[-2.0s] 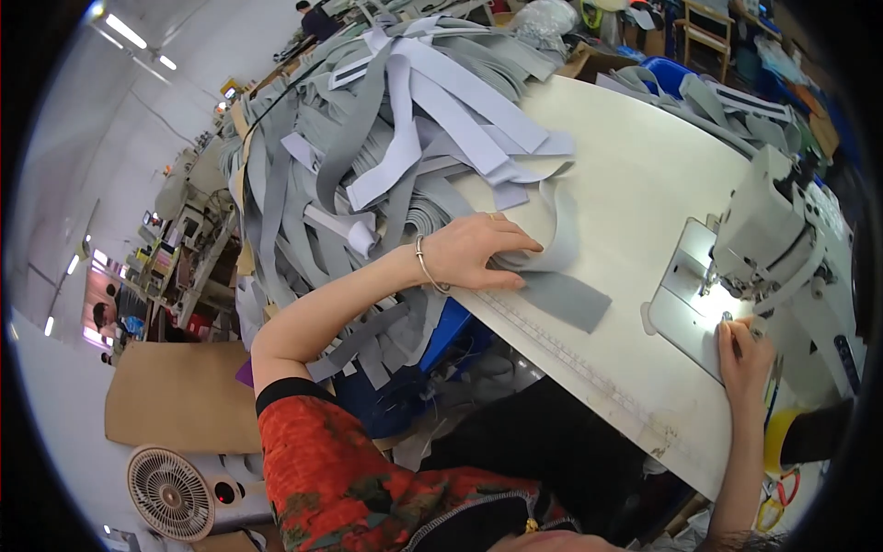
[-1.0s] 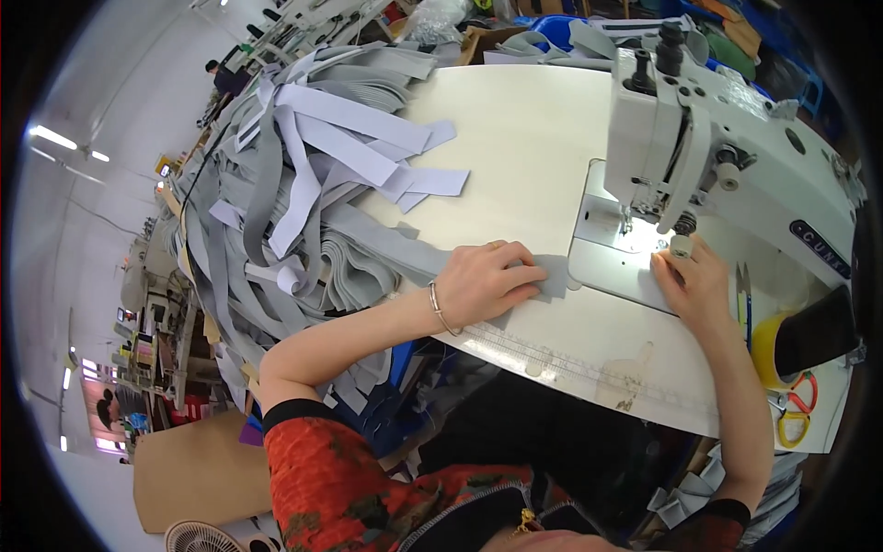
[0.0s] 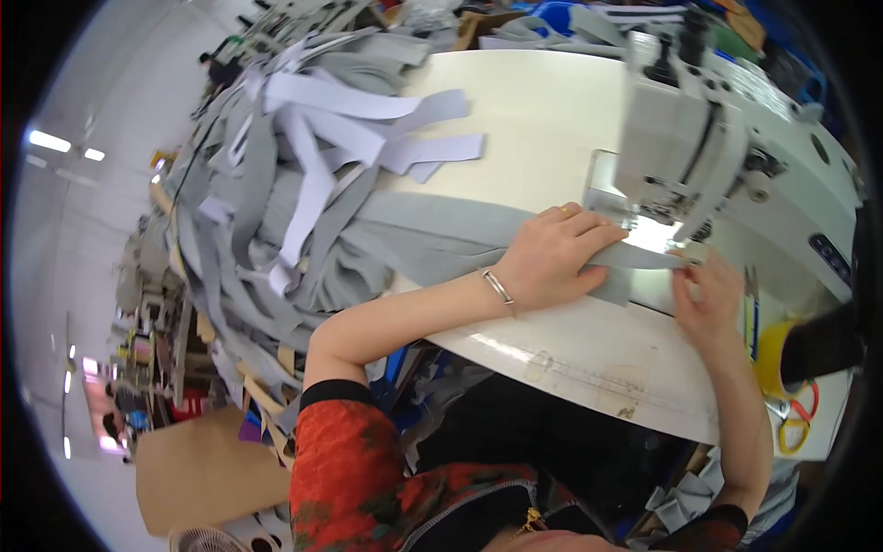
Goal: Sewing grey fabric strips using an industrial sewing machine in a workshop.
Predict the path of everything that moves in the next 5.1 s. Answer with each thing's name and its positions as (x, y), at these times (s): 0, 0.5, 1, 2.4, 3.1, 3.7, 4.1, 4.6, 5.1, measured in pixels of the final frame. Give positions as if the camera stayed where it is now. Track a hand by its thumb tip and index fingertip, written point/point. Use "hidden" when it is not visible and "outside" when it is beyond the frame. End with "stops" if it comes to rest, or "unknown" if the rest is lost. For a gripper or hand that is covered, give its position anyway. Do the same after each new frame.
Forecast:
grey fabric strip: (462, 221) (482, 211) (482, 241) (484, 209) (471, 207) (470, 184) stops
grey fabric strip: (448, 258) (546, 322) stops
layered grey fabric panel: hidden hidden hidden (728, 480) (742, 465) (728, 477) (455, 286) (459, 247) (485, 221)
left hand: (593, 257)/(613, 237) (413, 197)/(427, 180) (380, 211)/(374, 200) (583, 294)/(614, 279) (584, 290)/(613, 276) (651, 505)/(707, 438) (273, 170)/(278, 129) (546, 287)/(590, 249) (540, 253)/(589, 233)
right hand: (677, 270)/(682, 265) (678, 263)/(681, 261) (668, 267)/(668, 262) (716, 466)/(722, 463) (723, 467)/(734, 459) (687, 507)/(765, 451) (583, 388)/(593, 340) (592, 303)/(598, 265) (626, 298)/(631, 281)

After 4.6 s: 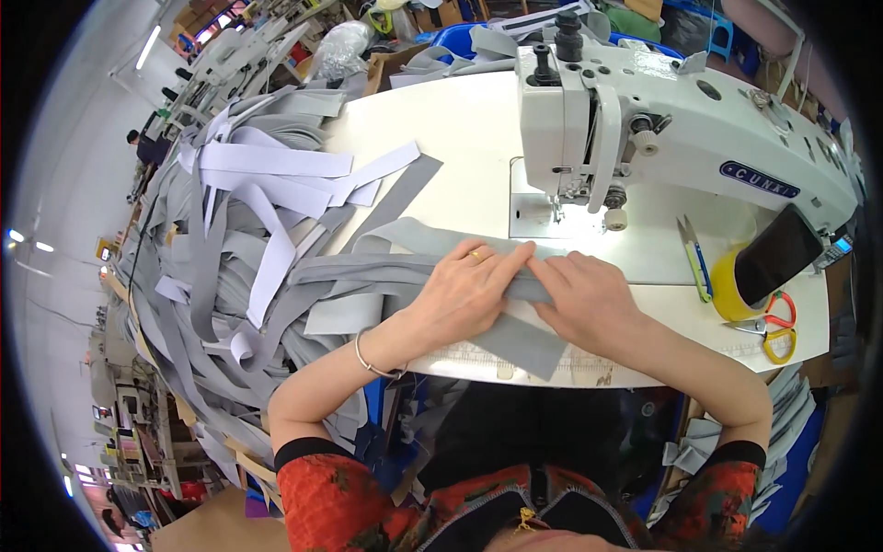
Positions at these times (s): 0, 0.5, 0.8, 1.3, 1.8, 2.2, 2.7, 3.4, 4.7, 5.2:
layered grey fabric panel: (407, 273) (425, 245) (420, 232) (424, 232) (419, 233) (418, 233) (377, 245) (383, 237) (391, 237) (437, 235)
lavender and grey two-sided strip: (279, 248) (279, 248) (279, 248) (279, 248) (279, 248) (279, 248) (279, 248) (268, 229) (225, 233) (361, 198)
left hand: (496, 291)/(525, 244) (483, 262)/(522, 232) (493, 247)/(532, 218) (490, 253)/(527, 235) (492, 261)/(538, 245) (507, 258)/(545, 237) (461, 267)/(482, 242) (275, 234)/(267, 227) (267, 236)/(277, 224) (318, 195)/(334, 176)
right hand: (542, 293)/(536, 257) (573, 281)/(574, 264) (569, 278)/(572, 265) (575, 288)/(575, 265) (578, 288)/(586, 285) (582, 274)/(573, 251) (589, 275)/(574, 247) (587, 272)/(572, 245) (583, 275)/(568, 248) (579, 274)/(567, 250)

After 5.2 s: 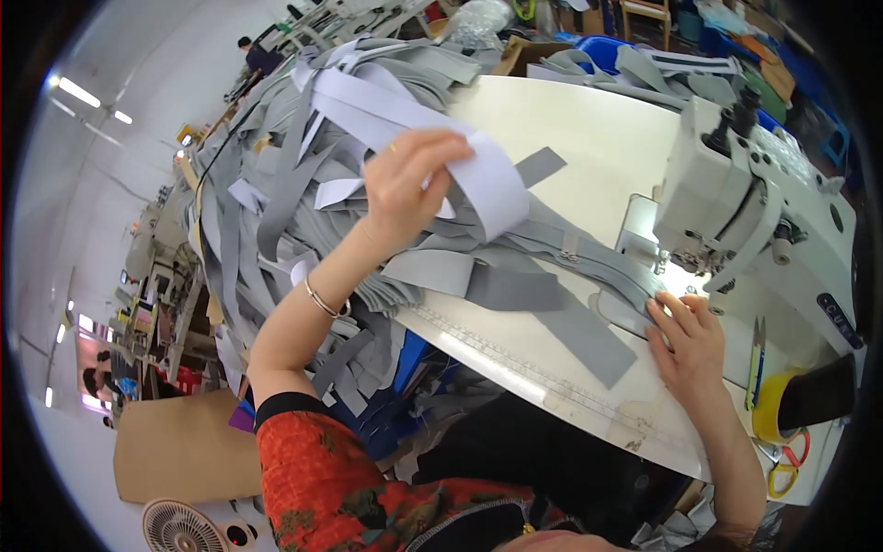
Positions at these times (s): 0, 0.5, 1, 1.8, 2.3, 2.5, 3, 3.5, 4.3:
layered grey fabric panel: (538, 241) (582, 261) (585, 259) (523, 235) (523, 233) (520, 231) (509, 232) (502, 231) (496, 231)
lavender and grey two-sided strip: (483, 179) (461, 208) (528, 198) (561, 215) (558, 213) (555, 211) (535, 217) (534, 217) (524, 208)
left hand: (437, 159)/(462, 147) (538, 264)/(568, 270) (500, 237)/(536, 230) (611, 303)/(635, 298) (605, 309)/(631, 298) (604, 311)/(635, 299) (617, 311)/(644, 291) (624, 316)/(649, 295) (632, 284)/(627, 260)
right hand: (653, 334)/(653, 307) (649, 336)/(650, 308) (648, 336)/(651, 310) (645, 339)/(651, 325) (643, 341)/(652, 335) (643, 342)/(652, 334) (639, 341)/(653, 339) (641, 341)/(654, 337) (648, 342)/(652, 316)

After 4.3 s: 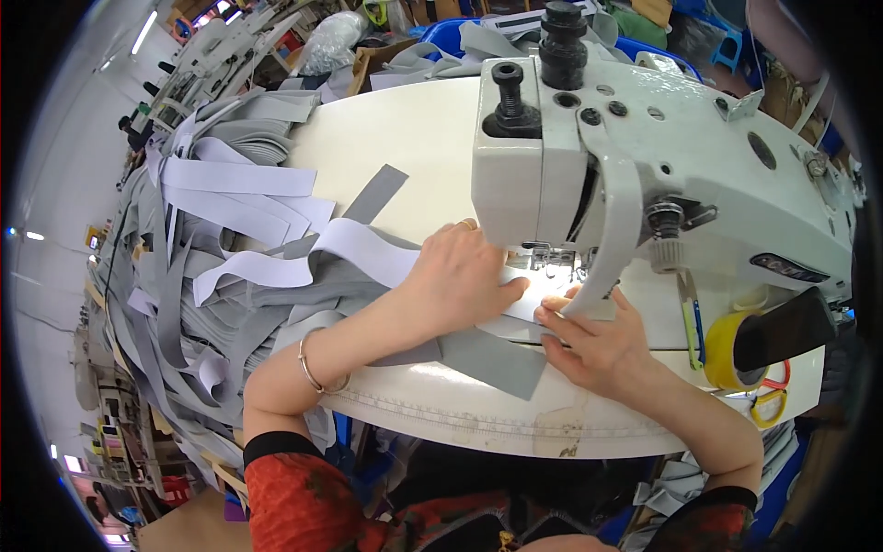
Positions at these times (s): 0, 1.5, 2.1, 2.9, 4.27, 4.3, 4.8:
layered grey fabric panel: (345, 283) (366, 270) stops
lavender and grey two-sided strip: (366, 248) (378, 235) (374, 233) (373, 234) (367, 230) (365, 230) (373, 230)
left hand: (513, 284)/(500, 259) (513, 257)/(504, 255) (518, 255)/(511, 252) (513, 282)/(516, 275) (489, 301)/(512, 292) (491, 303)/(514, 293) (502, 299)/(519, 290)
right hand: (552, 338)/(545, 313) (557, 332)/(547, 301) (559, 327)/(550, 294) (562, 325)/(574, 316) (562, 302)/(568, 283) (564, 301)/(568, 283) (586, 296)/(593, 304)

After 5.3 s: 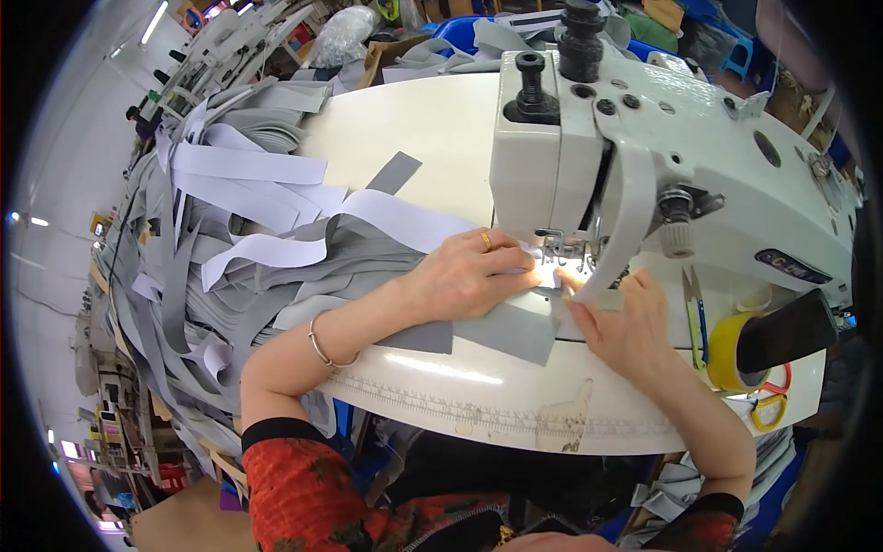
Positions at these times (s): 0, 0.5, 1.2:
right hand: (579, 303)/(584, 296) (617, 272)/(629, 264) (630, 260)/(636, 252)

